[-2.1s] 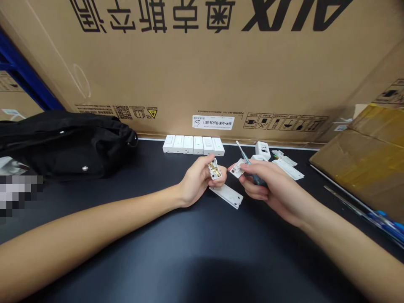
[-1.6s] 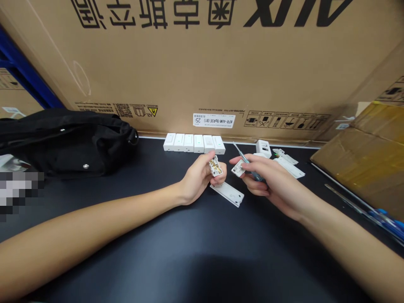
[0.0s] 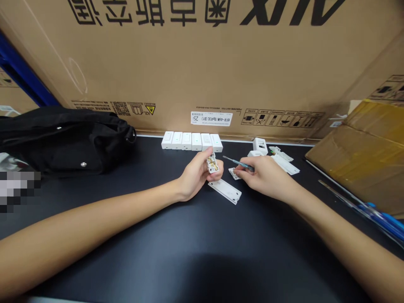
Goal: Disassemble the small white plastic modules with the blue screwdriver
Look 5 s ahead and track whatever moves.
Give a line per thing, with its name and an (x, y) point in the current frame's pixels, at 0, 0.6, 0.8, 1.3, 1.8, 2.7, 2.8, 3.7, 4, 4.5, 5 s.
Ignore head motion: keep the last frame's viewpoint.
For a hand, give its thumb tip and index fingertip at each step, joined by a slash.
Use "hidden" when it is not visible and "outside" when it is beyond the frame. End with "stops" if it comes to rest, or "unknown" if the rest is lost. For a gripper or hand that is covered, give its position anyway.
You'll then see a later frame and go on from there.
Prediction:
blue screwdriver: (239, 163) (247, 165) (246, 166) (242, 170) (240, 154) (243, 161) (241, 163) (238, 161) (238, 168) stops
small white contact holder: (212, 163) (213, 164) (213, 163) (211, 161) (211, 162) (221, 161) (224, 161) (212, 154) (215, 158) (212, 158) (213, 161)
small white inner cover: (235, 173) (243, 172) (243, 169) (241, 166) (242, 151) stops
left hand: (214, 147)/(210, 176) (214, 148)/(210, 177) (215, 148)/(211, 176) (212, 145)/(209, 174) (212, 145)/(209, 175) (218, 150)/(231, 161) (220, 151)/(230, 161) (212, 145)/(214, 158) (213, 150)/(214, 161) (210, 150)/(215, 158) (213, 153)/(216, 162)
right hand: (235, 170)/(244, 178) (250, 170)/(251, 176) (248, 169)/(244, 170) (250, 175)/(242, 179) (244, 160)/(237, 162) (237, 163)/(233, 162) (235, 165)/(230, 163) (241, 163)/(242, 171) (238, 168)/(237, 174) stops

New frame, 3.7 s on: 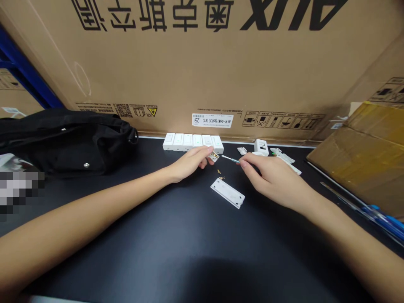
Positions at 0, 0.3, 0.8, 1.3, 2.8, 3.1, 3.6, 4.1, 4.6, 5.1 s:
blue screwdriver: (239, 162) (240, 169) (237, 166) (238, 169) (235, 174) (235, 174) stops
small white contact holder: (213, 156) (216, 160) (213, 159) (215, 163) (212, 166) (212, 166) (211, 163) (211, 165) stops
left hand: (213, 147)/(215, 159) (214, 152)/(215, 163) (211, 151)/(216, 159) (214, 155)/(218, 164) (213, 156)/(209, 169) (213, 154)/(206, 170) (213, 148)/(206, 169) (214, 150)/(208, 171) (217, 157)/(207, 174) (215, 153)/(201, 173)
right hand: (242, 164)/(243, 172) (239, 170)/(238, 176) (239, 169)/(238, 174) (238, 170)/(238, 177) (232, 173)/(230, 177) (233, 172)/(229, 179) (235, 174)/(232, 182) (236, 172)/(232, 181) (232, 176)/(229, 183) (232, 175)/(228, 178)

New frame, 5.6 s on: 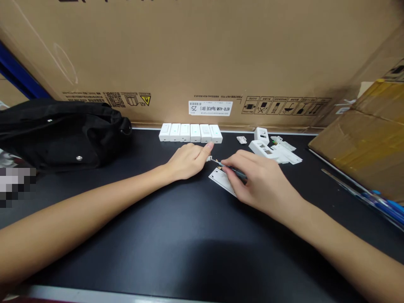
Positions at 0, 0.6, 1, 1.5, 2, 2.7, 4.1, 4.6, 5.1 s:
blue screwdriver: (230, 168) (232, 167) (232, 167) (232, 166) (237, 160) (229, 174) (292, 120) (301, 116) (293, 120)
small white contact holder: (209, 157) (208, 157) (208, 158) (212, 160) (206, 144) hidden hidden hidden hidden
small brass contact: (218, 162) (218, 162) (218, 162) (218, 162) (218, 162) (218, 162) (251, 162) (272, 156) (272, 156)
left hand: (214, 144)/(199, 165) (213, 142)/(197, 161) (214, 145)/(201, 163) (218, 145)/(206, 164) (207, 136)/(201, 142) (201, 155)/(207, 157) (245, 159)/(236, 157) (237, 156)/(233, 149) (249, 156)/(252, 155)
right hand: (229, 168)/(224, 170) (230, 166)/(223, 165) (229, 166)/(223, 169) (226, 163)/(221, 164) (230, 165)/(233, 171) (226, 181)/(235, 188) (285, 122)/(277, 134) (295, 118)/(288, 134) (287, 121)/(283, 135)

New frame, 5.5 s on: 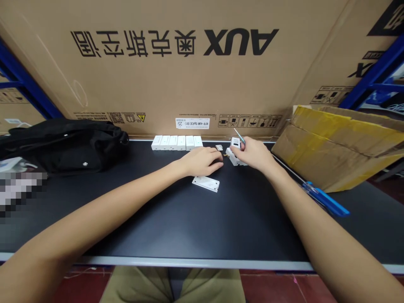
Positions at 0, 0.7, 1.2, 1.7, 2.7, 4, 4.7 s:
blue screwdriver: (241, 137) (232, 138) (228, 144) (229, 144) (218, 154) (222, 149) (231, 144)
flat white back plate: (206, 183) (206, 183) (206, 183) (206, 183) (215, 164) (210, 162) (208, 161)
hollow white module housing: (234, 157) (221, 151) (219, 156) (219, 155) (211, 151) stops
left hand: (223, 164)/(221, 162) (190, 165)/(193, 165) (189, 166)/(195, 164) (189, 166)/(197, 164) (189, 164)/(191, 163) (188, 158)/(186, 161) (190, 162)/(188, 159)
right hand: (233, 146)/(242, 150) (223, 154)/(234, 150) (222, 157)/(233, 156) (222, 152)/(234, 153) (217, 165)/(227, 164) (219, 153)/(231, 159) (229, 149)/(236, 156)

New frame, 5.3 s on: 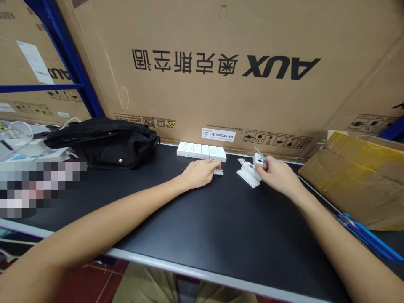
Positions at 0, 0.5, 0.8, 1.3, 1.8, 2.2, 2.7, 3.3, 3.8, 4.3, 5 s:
blue screwdriver: (262, 157) (263, 159) (262, 159) (262, 159) (259, 160) (256, 160) (253, 165) (240, 172) stops
small white contact holder: (218, 172) (242, 172) (242, 173) (242, 168) stops
white rectangular plastic module: (181, 149) (181, 149) (181, 149) (181, 149) (178, 150) (179, 158) (193, 172) (198, 174) (200, 181) (208, 182) (210, 179)
left hand: (212, 169)/(219, 169) (240, 171)/(241, 169) (241, 173)/(237, 174) (233, 166)/(233, 164) (181, 155)/(181, 154) (183, 162)/(180, 154) (195, 177)/(200, 165) (201, 190)/(206, 162) (198, 184)/(210, 178) (201, 196)/(213, 176) (207, 192)/(218, 174)
right hand: (257, 167)/(263, 170) (257, 170)/(265, 170) (257, 170)/(264, 170) (256, 168)/(264, 170) (254, 169)/(264, 171) (251, 167)/(262, 171) (248, 169)/(260, 174) (243, 169)/(250, 179) (238, 176)/(243, 174) (239, 177)/(242, 176) (241, 177)/(240, 177)

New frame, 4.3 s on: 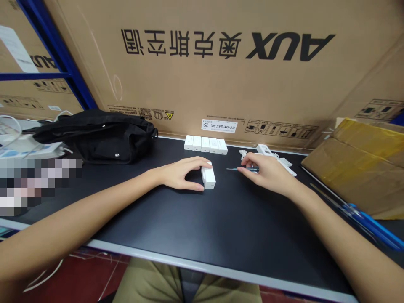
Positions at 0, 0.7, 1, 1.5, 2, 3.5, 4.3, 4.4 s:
blue screwdriver: (244, 169) (243, 166) (242, 168) (246, 161) (252, 160) (239, 176) stops
white rectangular plastic module: (208, 175) (211, 172) (213, 180) (215, 181) (215, 180) (205, 180) stops
left hand: (201, 190)/(214, 168) (208, 185)/(220, 166) (212, 199)/(221, 182) (212, 196)/(221, 168) (211, 196)/(220, 167) (208, 188)/(211, 179) (212, 187)/(212, 178) (213, 188)/(212, 175)
right hand: (241, 170)/(244, 168) (243, 169)/(242, 169) (244, 171)/(242, 172) (242, 166)/(243, 160) (244, 165)/(249, 158) (231, 183)/(235, 176) (232, 177)/(233, 173) (230, 179)/(228, 176)

